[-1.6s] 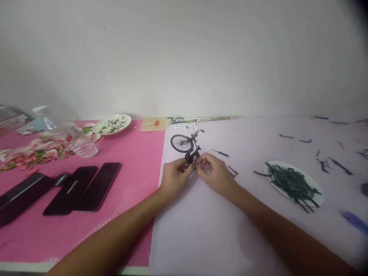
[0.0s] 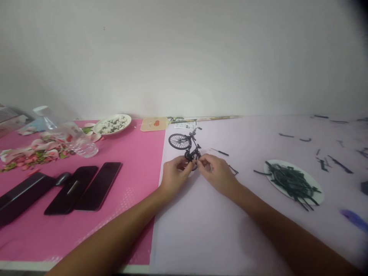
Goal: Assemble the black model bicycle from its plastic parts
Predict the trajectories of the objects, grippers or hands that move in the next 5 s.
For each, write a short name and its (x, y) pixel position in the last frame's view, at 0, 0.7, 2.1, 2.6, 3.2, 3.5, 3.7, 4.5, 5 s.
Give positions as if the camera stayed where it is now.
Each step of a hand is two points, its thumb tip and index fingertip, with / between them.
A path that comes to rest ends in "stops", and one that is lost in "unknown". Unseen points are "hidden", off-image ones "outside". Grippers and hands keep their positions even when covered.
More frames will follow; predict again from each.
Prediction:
black model bicycle: (189, 147) (187, 146) (193, 149) (193, 150) (194, 150) (194, 150) (194, 149) (195, 150) (197, 151)
small black screwdriver: (221, 153) (221, 152) (206, 157) (203, 160) (202, 162) (201, 162) (203, 163) stops
left hand: (194, 161)/(192, 168) (191, 156)/(190, 159) (195, 160)/(193, 155) (196, 161)/(194, 158) (194, 158)/(192, 159) (193, 158)/(192, 159) (193, 157)/(192, 160) (194, 158)/(192, 161) (195, 159)/(193, 163)
right hand: (199, 163)/(201, 167) (225, 150)/(226, 154) (206, 161)/(202, 158) (202, 163)/(199, 160) (201, 164)/(197, 162) (201, 164)/(198, 161) (201, 164)/(198, 161) (201, 164)/(199, 162) (198, 167)/(203, 166)

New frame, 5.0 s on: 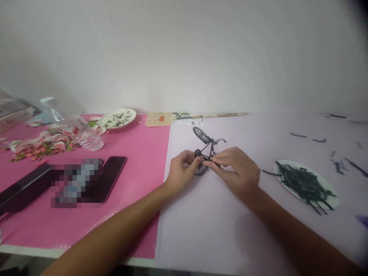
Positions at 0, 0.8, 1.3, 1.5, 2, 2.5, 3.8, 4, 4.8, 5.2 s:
small black screwdriver: (215, 162) (225, 150) (219, 153) (218, 152) (212, 157) (212, 156) (219, 153) (219, 153) (214, 160) (210, 160)
left hand: (202, 157)/(199, 160) (201, 154)/(197, 157) (202, 154)/(198, 155) (201, 155)/(198, 151) (202, 155)/(199, 152) (203, 157)/(203, 154) (204, 156)/(201, 154) stops
right hand: (206, 164)/(212, 164) (221, 151)/(223, 149) (216, 156)/(218, 151) (217, 154)/(219, 149) (211, 159)/(212, 156) (214, 158)/(216, 156) (219, 154)/(219, 151) (219, 154)/(218, 151) (208, 161)/(207, 159) (210, 161)/(205, 158)

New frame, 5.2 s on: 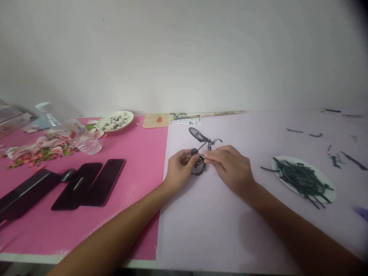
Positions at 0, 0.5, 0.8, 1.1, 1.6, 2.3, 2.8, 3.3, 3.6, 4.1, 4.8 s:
black model bicycle: (201, 149) (201, 148) (201, 149) (204, 150) (199, 148) (192, 142) (199, 142) (200, 145) (200, 146) (200, 145) (207, 137)
small black screwdriver: (208, 159) (207, 159) (211, 161) (216, 164) (217, 151) (213, 153) (222, 148) (222, 150) (223, 150) (223, 149) (229, 146)
left hand: (200, 154)/(197, 152) (200, 155)/(198, 152) (199, 155)/(198, 153) (201, 157)/(200, 154) (199, 153)/(196, 151) (197, 153)/(191, 146) (198, 154)/(201, 149) stops
right hand: (208, 159)/(202, 157) (207, 160)/(204, 157) (207, 161)/(207, 161) (207, 160)/(214, 167) (220, 149)/(220, 149) (204, 152)/(203, 152) (214, 144)/(214, 149) (213, 146)/(212, 150) (213, 146)/(212, 150) (213, 146)/(213, 150) (219, 143)/(220, 147)

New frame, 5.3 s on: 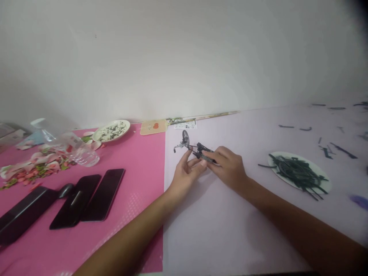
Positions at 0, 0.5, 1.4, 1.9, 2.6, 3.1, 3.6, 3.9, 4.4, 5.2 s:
black model bicycle: (194, 149) (189, 151) (195, 158) (196, 159) (194, 160) stops
small black screwdriver: (212, 160) (213, 159) (216, 157) (214, 159) (208, 163) (207, 166) (226, 146) (213, 156) (212, 157) (222, 149)
left hand: (205, 160)/(193, 146) (199, 156)/(188, 148) (206, 163)/(202, 158) (205, 163)/(202, 159) (204, 162)/(199, 160) (202, 163)/(198, 161) (195, 158)/(198, 155) (193, 157)/(197, 156) (194, 158)/(197, 155) (190, 157)/(197, 156)
right hand: (206, 157)/(204, 154) (218, 167)/(205, 161) (213, 158)/(217, 154) (208, 161)/(204, 159) (209, 165)/(204, 165) (205, 168)/(208, 169) (221, 148)/(216, 145) (205, 157)/(202, 156) (204, 160)/(203, 159) (223, 143)/(214, 147)

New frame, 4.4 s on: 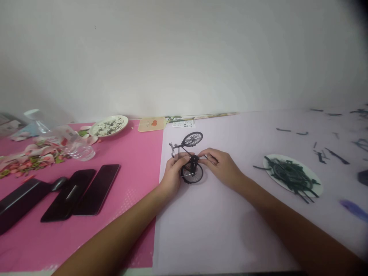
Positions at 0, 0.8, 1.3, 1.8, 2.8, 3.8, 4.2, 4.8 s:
black model bicycle: (189, 156) (189, 157) (185, 152) (179, 147) (174, 142) (171, 142) (170, 140) (168, 138)
small black screwdriver: (208, 156) (219, 149) (224, 146) hidden hidden hidden hidden hidden
left hand: (190, 157)/(193, 154) (186, 156)/(193, 155) (188, 163)/(189, 151) (186, 152)/(183, 146) (180, 147)/(175, 143) (168, 140)/(172, 139) stops
right hand: (200, 159)/(199, 158) (220, 143)/(211, 147) (222, 147)/(219, 144) (204, 155)/(210, 152) (204, 154)/(207, 154) (206, 149)/(210, 151) (204, 151)/(208, 153) (204, 151)/(208, 153)

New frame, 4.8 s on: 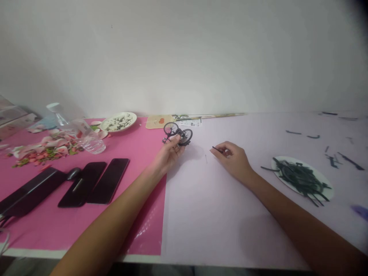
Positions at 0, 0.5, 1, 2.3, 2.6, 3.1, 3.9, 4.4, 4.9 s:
black model bicycle: (177, 135) (182, 138) (181, 136) (184, 139) (187, 142) (185, 140) (184, 144) (184, 144) (187, 146)
black U-shaped plastic bicycle stand: (217, 150) (217, 150) (216, 150) (216, 150) (214, 151) (212, 151) (211, 145) (207, 149) (205, 151)
left hand: (179, 136)/(178, 136) (184, 139)/(185, 141) (187, 142)/(185, 141) (199, 151)/(194, 149) (197, 153)/(195, 147) (199, 152)/(195, 152) (195, 147)/(194, 146) (195, 147)/(192, 148) (198, 149)/(197, 152)
right hand: (212, 150)/(215, 152) (211, 150)/(215, 152) (211, 151)/(214, 152) (211, 151)/(213, 153) (209, 153)/(212, 154) (211, 152)/(209, 150) (217, 146)/(212, 144) (214, 151)/(210, 148) (212, 154)/(207, 151)

